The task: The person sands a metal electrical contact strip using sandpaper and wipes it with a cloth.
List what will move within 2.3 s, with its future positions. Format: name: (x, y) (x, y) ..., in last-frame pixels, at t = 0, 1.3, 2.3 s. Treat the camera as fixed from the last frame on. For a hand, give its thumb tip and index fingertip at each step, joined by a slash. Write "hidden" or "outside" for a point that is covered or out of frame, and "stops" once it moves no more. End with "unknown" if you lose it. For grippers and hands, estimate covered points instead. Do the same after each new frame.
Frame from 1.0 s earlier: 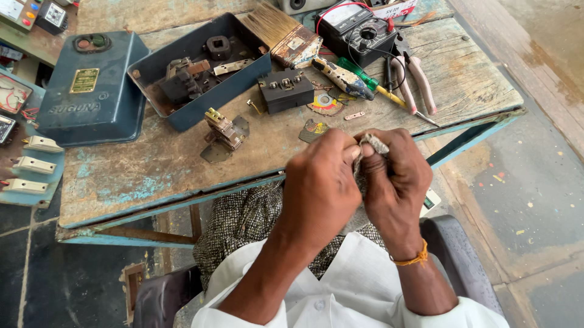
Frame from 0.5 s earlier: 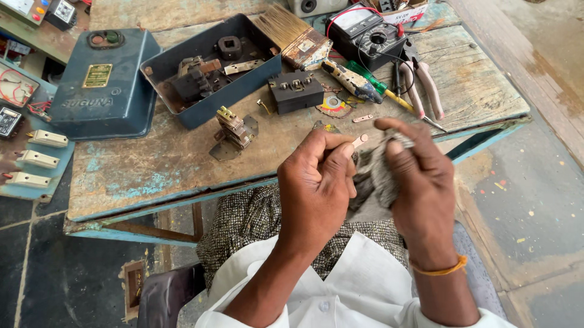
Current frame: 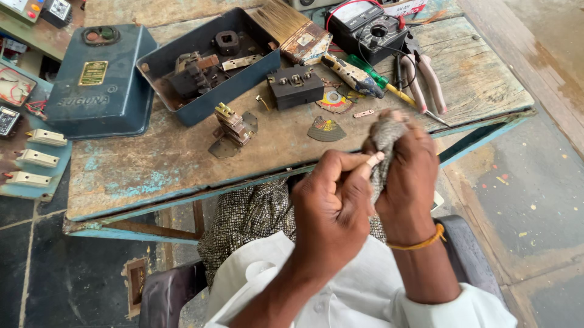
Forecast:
small copper contact strip: (374, 159) (358, 169) (346, 157)
grey wiping cloth: (384, 150) (374, 170) (363, 180)
left hand: (367, 168)/(369, 167) (356, 172)/(361, 171) (339, 166)/(349, 139)
right hand: (392, 124)/(374, 120) (384, 131)/(378, 123) (372, 160)/(365, 130)

